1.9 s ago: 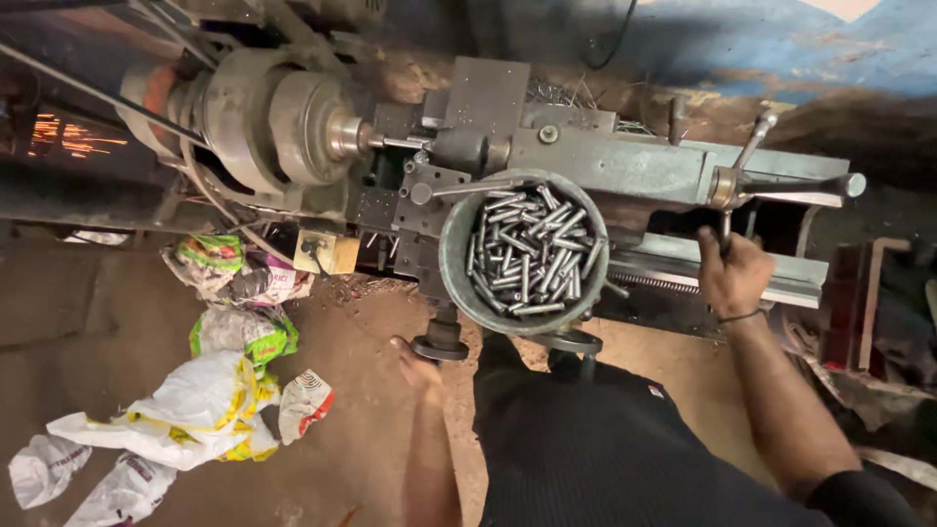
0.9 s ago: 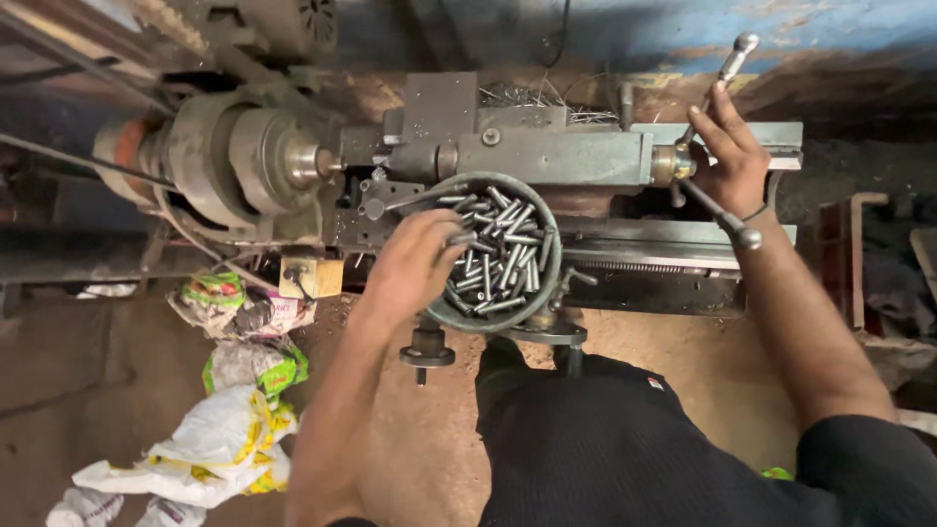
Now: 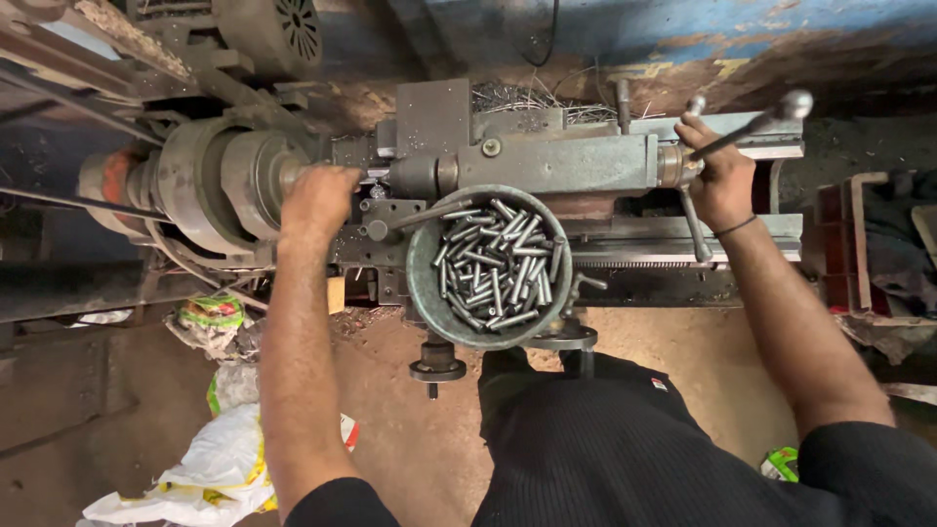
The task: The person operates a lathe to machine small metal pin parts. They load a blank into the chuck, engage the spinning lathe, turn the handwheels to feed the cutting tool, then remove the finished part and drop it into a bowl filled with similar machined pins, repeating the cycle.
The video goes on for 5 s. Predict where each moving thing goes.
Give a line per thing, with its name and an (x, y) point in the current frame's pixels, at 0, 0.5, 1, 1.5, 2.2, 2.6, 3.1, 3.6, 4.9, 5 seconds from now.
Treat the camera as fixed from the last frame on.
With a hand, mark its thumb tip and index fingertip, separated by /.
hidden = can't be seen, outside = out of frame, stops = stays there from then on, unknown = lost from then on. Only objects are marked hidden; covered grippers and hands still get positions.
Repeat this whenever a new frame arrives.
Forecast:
left hand: (345, 183)/(355, 180) (345, 199)/(345, 172) (408, 351)/(424, 363) (426, 365)/(447, 360) (476, 375)/(415, 368) (440, 367)/(429, 357) (398, 365)/(401, 349) (452, 279)/(440, 267) (358, 181)/(358, 184) (359, 181)/(359, 184)
right hand: (696, 167)/(680, 132) (808, 233)/(781, 221) (774, 81)/(785, 70) (785, 78)/(784, 83) (783, 83)/(787, 87) (795, 78)/(797, 71) (667, 182)/(679, 185) (728, 81)/(732, 52) (682, 136)/(691, 109) (681, 138)/(693, 110)

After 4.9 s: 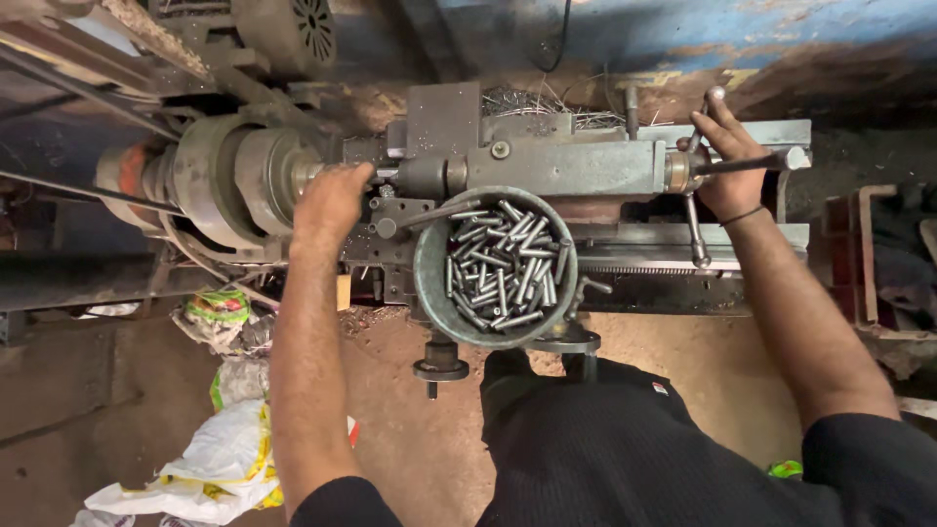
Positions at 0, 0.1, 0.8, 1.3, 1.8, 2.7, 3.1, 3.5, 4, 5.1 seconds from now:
left hand: (364, 176)/(364, 178) (365, 175)/(365, 179) (360, 174)/(364, 170) (360, 176)/(364, 174) (359, 176)/(360, 174) (413, 354)/(430, 362) (440, 351)/(437, 339) (442, 375)/(436, 356) (464, 375)/(422, 362) (453, 269)/(444, 258)
right hand: (686, 140)/(695, 114) (685, 142)/(697, 115) (697, 165)/(694, 142) (786, 130)/(779, 106) (831, 280)/(786, 280) (699, 201)/(685, 239) (702, 209)/(687, 242) (701, 209)/(687, 241) (695, 213)/(690, 245) (725, 112)/(737, 77)

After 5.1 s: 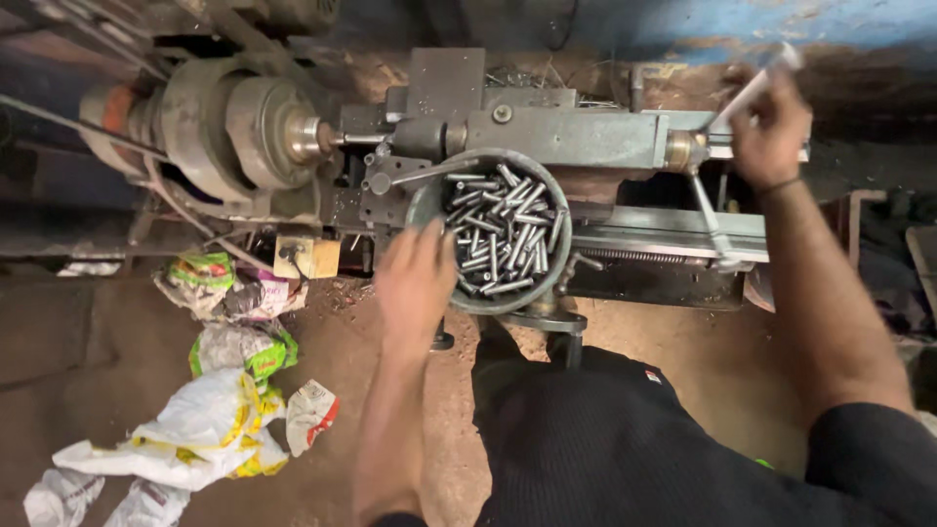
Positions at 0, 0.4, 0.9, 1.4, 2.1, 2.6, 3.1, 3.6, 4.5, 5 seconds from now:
small metal pin: hidden hidden (340, 107) (377, 139) (374, 141) (371, 138) (360, 141) stops
left hand: (445, 239)/(436, 227) (466, 196)/(457, 193) (341, 121)/(339, 107) (351, 148)/(361, 145) (349, 149)/(361, 143) (350, 144)/(353, 145) (348, 284)/(353, 296) (454, 349)/(457, 345) (442, 352)/(399, 338) (386, 358)/(411, 351)
right hand: (725, 104)/(739, 68) (701, 119)/(706, 91) (691, 127)/(696, 99) (683, 141)/(694, 109) (736, 120)/(731, 114) (774, 241)/(757, 233) (672, 169)/(667, 170) (684, 172)/(672, 189) (680, 174)/(675, 193) (662, 172)/(669, 175)

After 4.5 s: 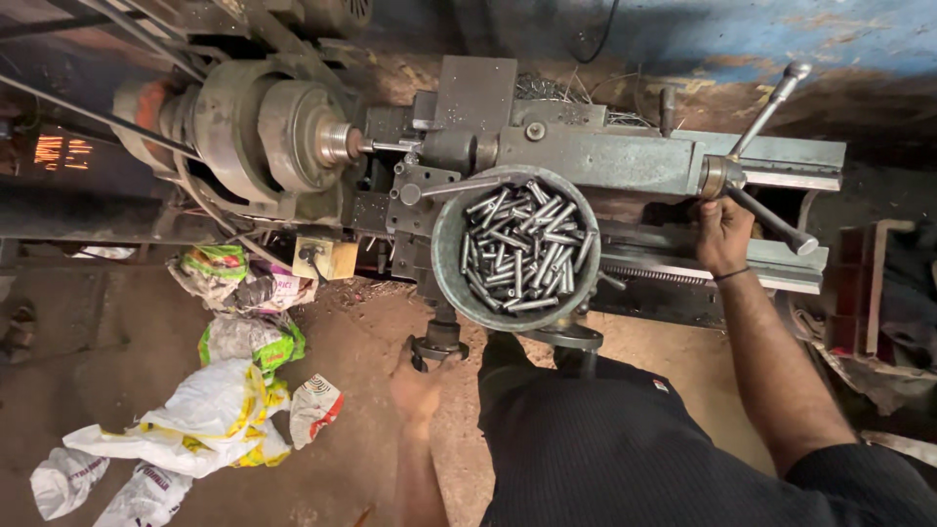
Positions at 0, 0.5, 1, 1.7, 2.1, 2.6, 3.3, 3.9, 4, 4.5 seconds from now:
small metal pin: hidden hidden hidden (463, 233) (360, 127) (404, 145) (388, 148) stops
left hand: (454, 359)/(411, 342) (397, 362)/(421, 355) (414, 338)/(402, 341) (428, 245)/(442, 220) (366, 141)/(362, 125) (377, 151)/(382, 150) (368, 172)/(362, 146) (452, 361)/(442, 364) (449, 352)/(442, 354) (423, 355)/(425, 333)
right hand: (706, 195)/(699, 213) (688, 191)/(695, 194) unknown

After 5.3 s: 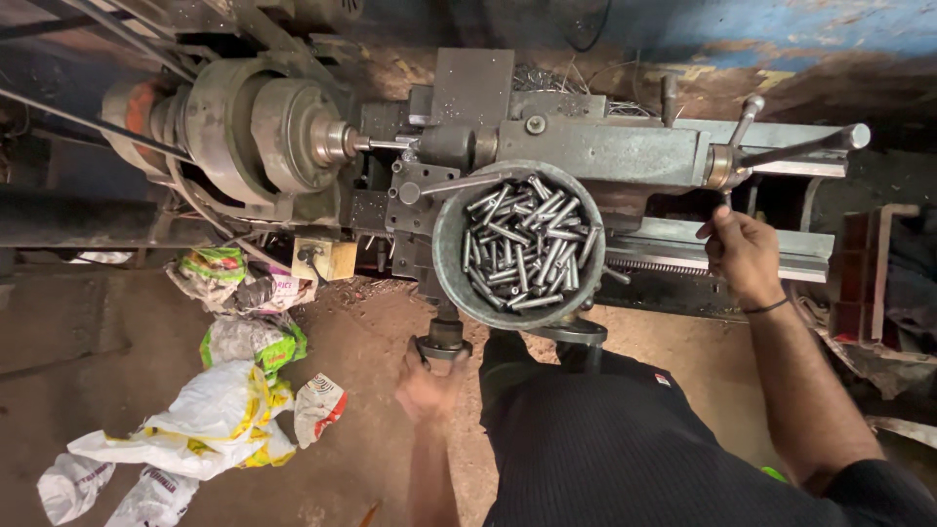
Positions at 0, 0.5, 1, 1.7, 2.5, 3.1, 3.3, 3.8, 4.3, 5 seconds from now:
three-spoke tailstock handwheel: (733, 164) (734, 165) (724, 163) (716, 170) (717, 172) (718, 175) (712, 174) (712, 175) (719, 172) (722, 168)
small metal pin: hidden hidden hidden (334, 151) (393, 141) (393, 144) (392, 144) (381, 147) stops
left hand: (456, 346)/(410, 335) (389, 346)/(410, 349) (471, 253)/(470, 227) (341, 155)/(335, 142) (371, 147)/(370, 150) (370, 149)/(370, 153) (369, 150)/(369, 153) (353, 203)/(341, 181) (429, 352)/(434, 362) (432, 351)/(436, 340)
right hand: (722, 208)/(705, 237) (710, 180)/(715, 185) (732, 132)/(744, 102) (725, 133)/(723, 119) (721, 134)/(731, 114) (760, 122)/(755, 101) (723, 190)/(714, 175) (733, 224)/(708, 233) (729, 219)/(713, 257) (730, 217)/(705, 251)

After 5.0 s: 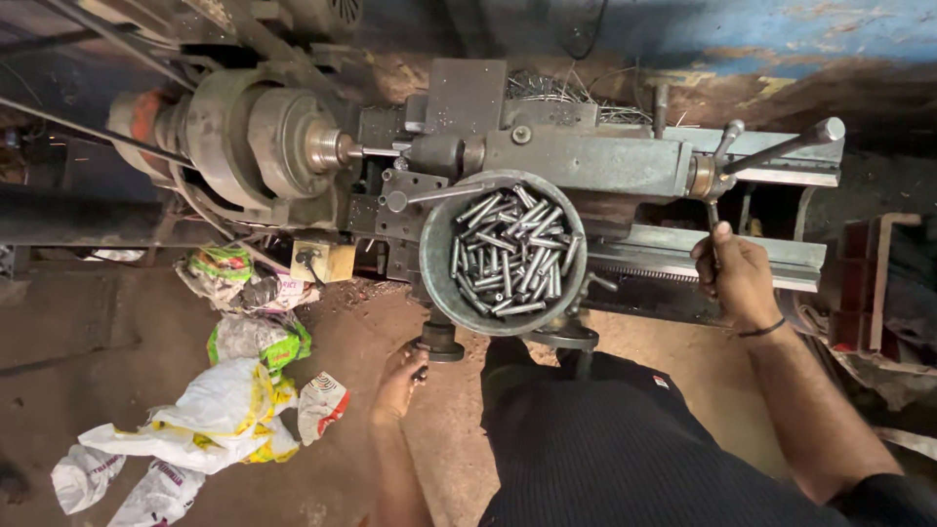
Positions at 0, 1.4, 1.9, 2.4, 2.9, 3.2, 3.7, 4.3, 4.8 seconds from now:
small metal pin: hidden hidden hidden (461, 224) (458, 221) (456, 220) (403, 146) (407, 146) (391, 149)
left hand: (428, 352)/(433, 342) (386, 332)/(391, 334) (477, 248)/(483, 230) (448, 244)/(445, 225) (464, 246)/(466, 240) (457, 234)/(447, 219) (380, 152)/(386, 150) (381, 149)/(388, 150) (369, 224)/(358, 209)
right hand: (723, 225)/(698, 258) (740, 124)/(736, 101) (752, 122)/(761, 95) (738, 133)/(748, 107) (731, 138)/(738, 114) (730, 141)/(735, 117) (771, 131)/(771, 128) (720, 200)/(727, 201) (734, 228)/(717, 230)

